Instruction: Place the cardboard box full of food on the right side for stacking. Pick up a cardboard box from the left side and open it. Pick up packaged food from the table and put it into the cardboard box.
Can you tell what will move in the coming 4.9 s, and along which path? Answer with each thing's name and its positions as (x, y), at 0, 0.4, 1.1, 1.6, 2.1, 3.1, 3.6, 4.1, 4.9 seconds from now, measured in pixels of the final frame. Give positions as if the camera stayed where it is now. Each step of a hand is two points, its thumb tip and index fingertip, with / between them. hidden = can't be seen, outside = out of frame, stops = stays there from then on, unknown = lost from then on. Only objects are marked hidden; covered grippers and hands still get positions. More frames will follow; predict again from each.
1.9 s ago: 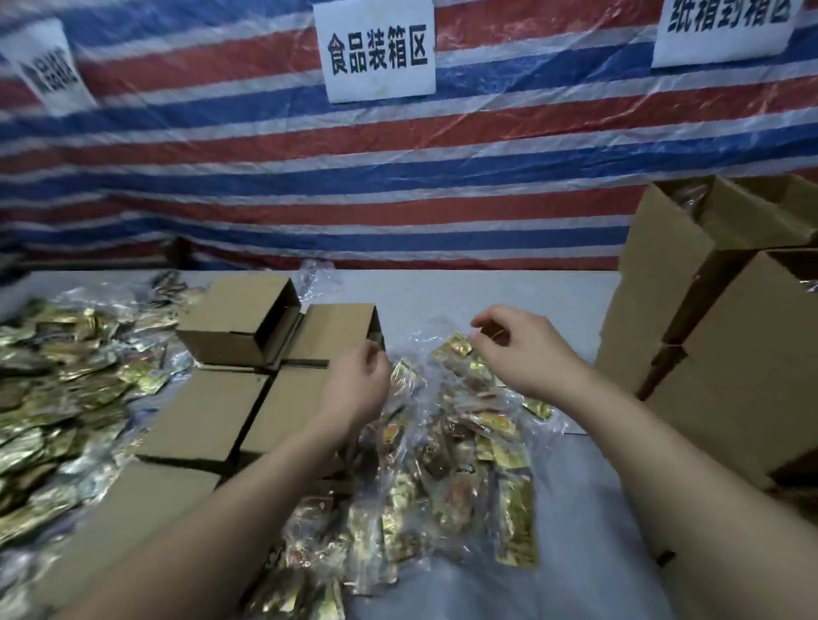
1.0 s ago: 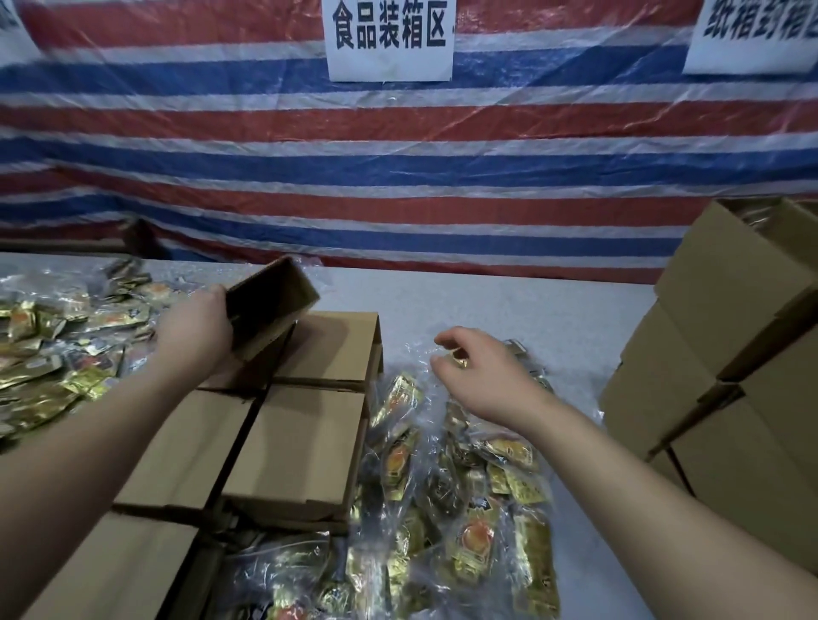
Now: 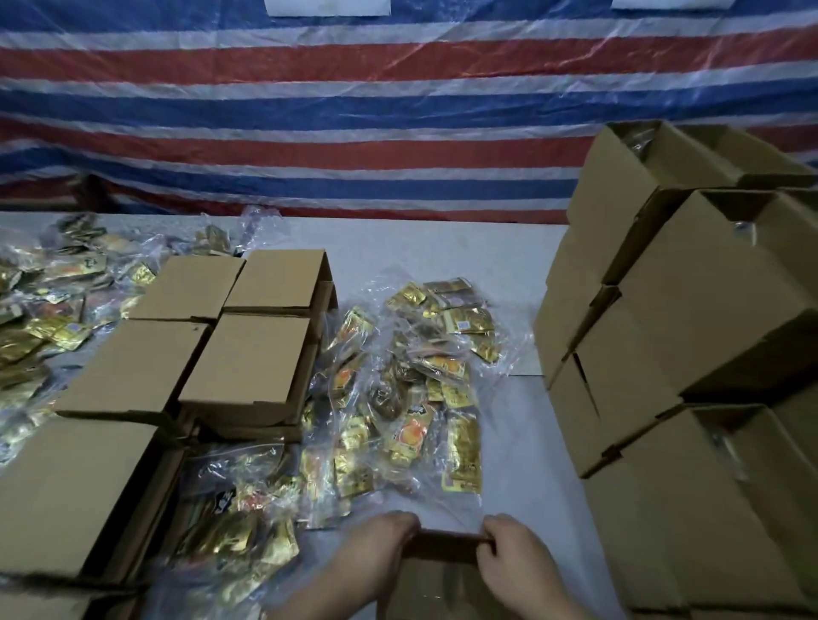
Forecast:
small brown cardboard box: (441, 582) (464, 579) (464, 579) (464, 579) (464, 579) (470, 592) (475, 594) (476, 588) hidden
clear bag of gold food packets: (461, 450) (461, 450) (467, 450) (514, 389) (515, 425) (438, 601) (437, 601) (432, 598) hidden
left hand: (414, 533)/(420, 534) (454, 480)/(445, 496) (470, 474)/(438, 427) (508, 417)/(515, 395) (408, 442)/(411, 431) (408, 535)/(419, 546) (411, 538)/(422, 548) (420, 530)/(425, 528) (485, 356)/(486, 345)
right hand: (483, 540)/(488, 547) (496, 519)/(501, 528) (504, 469)/(518, 498) (489, 378)/(476, 382) (488, 423)/(489, 384) (444, 604)/(442, 583) (455, 593)/(456, 586) (442, 585)/(439, 577) (509, 377)/(522, 372)

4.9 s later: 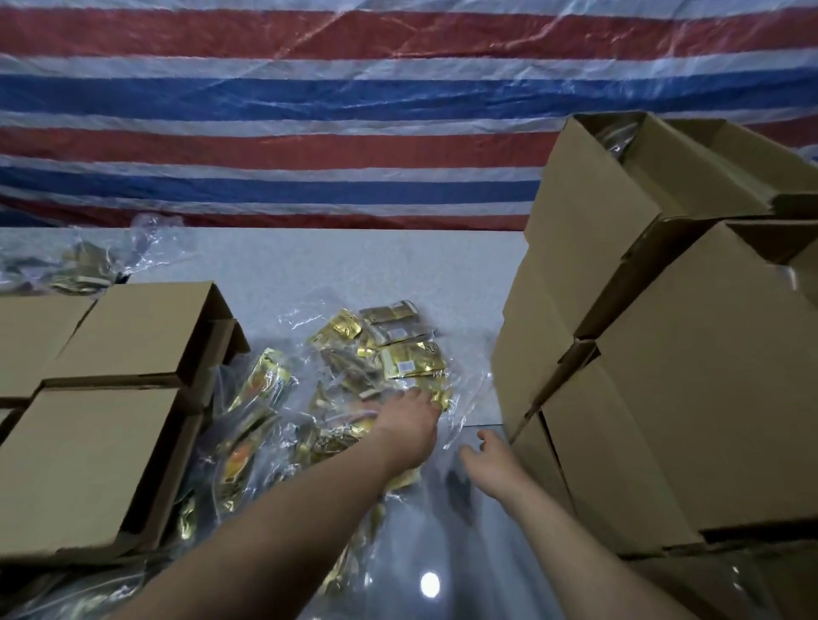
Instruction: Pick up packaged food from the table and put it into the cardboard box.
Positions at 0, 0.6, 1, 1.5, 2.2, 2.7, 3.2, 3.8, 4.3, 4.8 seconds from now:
clear bag of gold food packets: (415, 366) (413, 366) (448, 367) (437, 431) (439, 528) outside outside outside outside outside
left hand: (430, 420)/(432, 401) (449, 403)/(460, 384) (462, 355)/(456, 337) (391, 338)/(354, 323) (389, 533)/(384, 469) (401, 617)/(423, 589) outside outside outside outside
right hand: (461, 447)/(478, 433) (471, 441)/(476, 431) (455, 395)/(492, 370) (406, 461)/(384, 459) (421, 544)/(383, 474) outside/(339, 614) outside outside outside outside

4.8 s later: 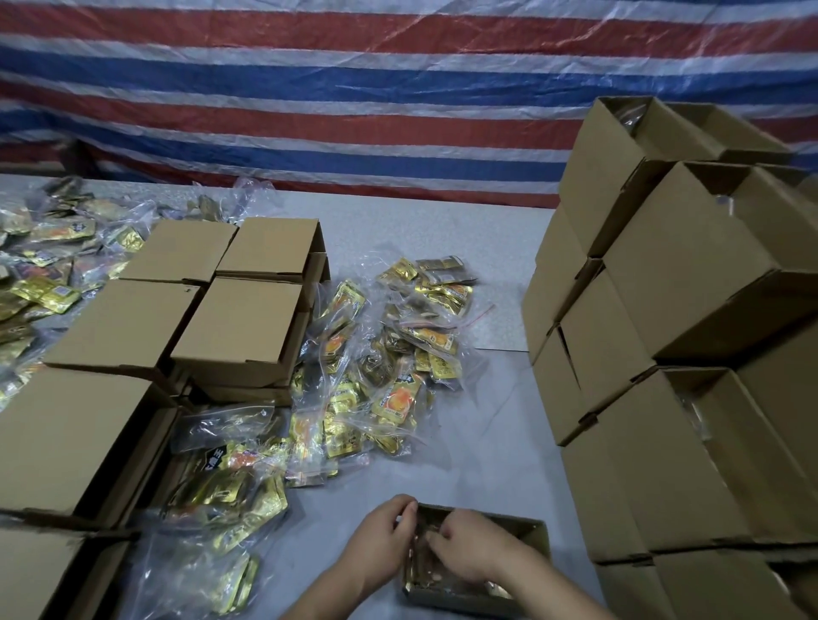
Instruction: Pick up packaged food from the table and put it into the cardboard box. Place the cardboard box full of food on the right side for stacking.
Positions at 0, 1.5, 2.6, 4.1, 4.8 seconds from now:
small brown cardboard box: (476, 562) (515, 584) outside (730, 420) (730, 420)
clear bag of gold food packets: (441, 562) (463, 559) hidden hidden hidden
left hand: (414, 502)/(421, 517) (446, 538)/(414, 511) (785, 376)/outside (561, 305)/(569, 282) (330, 285)/(314, 270)
right hand: (426, 530)/(443, 559) (484, 525)/(471, 498) outside (613, 234)/(620, 234) (425, 314)/(430, 320)

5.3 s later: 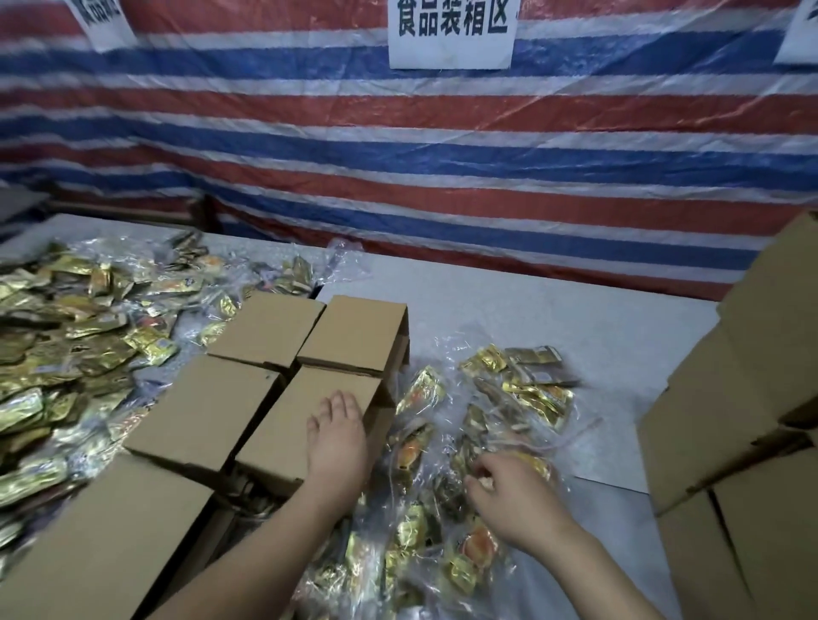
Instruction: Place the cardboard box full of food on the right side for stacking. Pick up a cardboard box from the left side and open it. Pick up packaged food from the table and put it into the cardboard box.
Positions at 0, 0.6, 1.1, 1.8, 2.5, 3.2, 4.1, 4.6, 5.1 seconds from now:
small brown cardboard box: (309, 431) outside outside outside stops
clear bag of gold food packets: (537, 364) (537, 364) (537, 364) (537, 364) (537, 364) (537, 364) (595, 430) (652, 528) outside
left hand: (347, 442)/(340, 387) (484, 539)/(482, 532) outside (562, 567)/(544, 556) (529, 389)/(534, 369) (511, 390)/(515, 381) (589, 428)/(594, 438) (644, 516)/(616, 461) (631, 594)/(605, 517)
right hand: (464, 470)/(471, 476) (551, 531)/(526, 480) outside outside (583, 480)/(582, 474) (579, 505)/(579, 512) (630, 420)/(579, 433) unknown

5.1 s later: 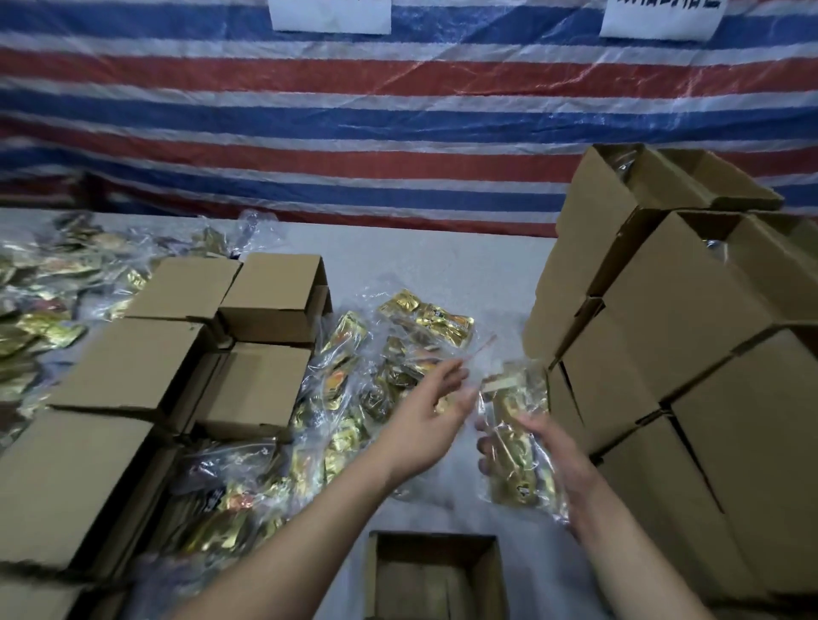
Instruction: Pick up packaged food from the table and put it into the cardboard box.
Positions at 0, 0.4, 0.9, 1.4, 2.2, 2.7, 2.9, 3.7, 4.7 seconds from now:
small brown cardboard box: (435, 578) (431, 602) (427, 591) (432, 593) (445, 544) (445, 544) (445, 544) (445, 544) (428, 601)
clear bag of gold food packets: (518, 441) (429, 539) (405, 587) (414, 592) stops
clear bag of gold food packets: (412, 335) (412, 335) (412, 335) (412, 335) (412, 335) (413, 333) (412, 332) (479, 377) (429, 578)
left hand: (474, 391)/(464, 359) (384, 552)/(384, 527) (376, 544)/(386, 544) (384, 546)/(390, 549) (417, 412)/(418, 398) (413, 358)/(429, 327) (414, 348)/(422, 345) (463, 291)/(482, 283) (383, 550)/(394, 543)
right hand: (524, 459)/(491, 462) (440, 579)/(411, 536) (403, 619)/(399, 586) (405, 595)/(425, 612) (473, 437)/(475, 458) (469, 404)/(466, 406) (479, 400)/(475, 403) (462, 356)/(453, 338) (432, 614)/(418, 586)

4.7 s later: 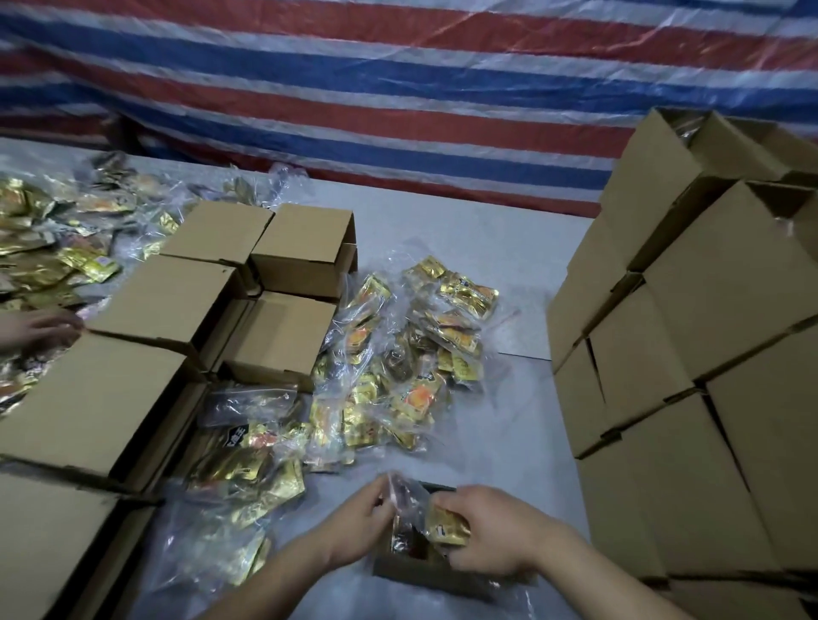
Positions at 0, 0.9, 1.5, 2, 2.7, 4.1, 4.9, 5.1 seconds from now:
small brown cardboard box: (441, 543) (448, 537) (451, 537) (579, 491) outside outside outside outside
left hand: (398, 494)/(409, 490) (397, 491)/(401, 469) (408, 499)/(403, 463) (565, 493)/(567, 420) outside outside outside (644, 383)/(661, 349)
right hand: (445, 553)/(432, 528) (407, 539)/(411, 551) (458, 500)/(449, 474) (578, 437)/(580, 421) outside outside outside (711, 296)/(717, 270)

